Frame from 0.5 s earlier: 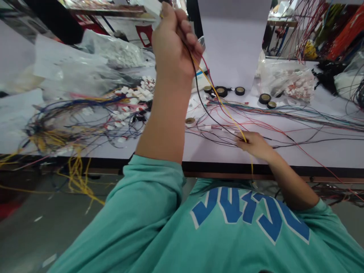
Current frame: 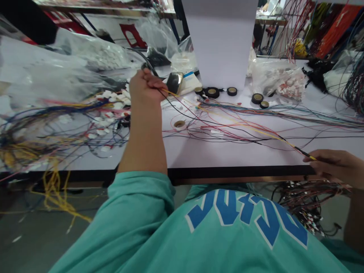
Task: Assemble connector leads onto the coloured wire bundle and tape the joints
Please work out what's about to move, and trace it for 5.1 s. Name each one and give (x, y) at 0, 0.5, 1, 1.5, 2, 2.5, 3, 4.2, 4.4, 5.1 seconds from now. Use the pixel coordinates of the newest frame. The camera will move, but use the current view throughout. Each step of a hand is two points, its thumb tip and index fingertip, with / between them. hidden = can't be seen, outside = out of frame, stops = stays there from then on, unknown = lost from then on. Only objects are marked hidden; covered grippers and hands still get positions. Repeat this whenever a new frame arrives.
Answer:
white connector with yellow lead: (139, 70) (132, 58) (243, 114) (235, 108) (226, 103) (225, 101) (237, 116) (231, 110) (229, 104) (238, 113)
small black tape roll: (264, 105) (264, 105) (264, 105) (264, 105) (263, 105) (238, 109) (231, 113) (239, 122) (243, 121) (248, 117)
black wire: (219, 126) (202, 134) hidden hidden hidden hidden hidden hidden hidden hidden
red wire: (219, 120) (204, 128) hidden hidden hidden hidden hidden hidden hidden hidden
left hand: (141, 68)/(142, 70) (153, 57)/(162, 82) (238, 123)/(235, 125) (226, 120)/(226, 122) (221, 116)/(219, 120) (223, 114)/(219, 119) (231, 124)/(231, 120) (232, 124)/(227, 117) (227, 118)/(223, 114) (231, 125)/(227, 125)
right hand: (309, 160)/(307, 160) (313, 105)/(312, 106) (238, 106)/(239, 112) (238, 97)/(239, 102) (266, 108)/(263, 110) (243, 107)/(246, 110) (232, 113)/(238, 117) (237, 119)/(232, 120) (240, 118)/(237, 124) (245, 113)/(244, 120)

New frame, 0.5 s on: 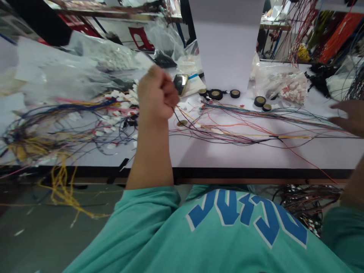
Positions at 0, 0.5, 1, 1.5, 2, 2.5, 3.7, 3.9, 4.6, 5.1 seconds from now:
white connector with yellow lead: (143, 61) (246, 116) (238, 110) (229, 105) (229, 103) (240, 118) (234, 112) (232, 107) (241, 115) (242, 118)
small black tape roll: (267, 108) (267, 108) (267, 108) (266, 108) (241, 111) (234, 115) (242, 123) (245, 123) (251, 119) (242, 115)
left hand: (162, 60)/(169, 84) (241, 125)/(237, 127) (229, 122)/(229, 123) (224, 118)/(222, 121) (227, 115)/(223, 120) (234, 126)/(234, 122) (235, 126)/(230, 118) (230, 120)/(226, 116) (234, 127)/(230, 126) (235, 127)/(232, 131)
right hand: (315, 110)/(314, 110) (241, 108)/(242, 114) (242, 100)/(242, 105) (268, 111)/(265, 113) (246, 110)/(248, 112) (235, 115)/(240, 119) (239, 121)/(235, 121) (243, 120)/(239, 126) (248, 115)/(247, 122) (240, 120)/(242, 110)

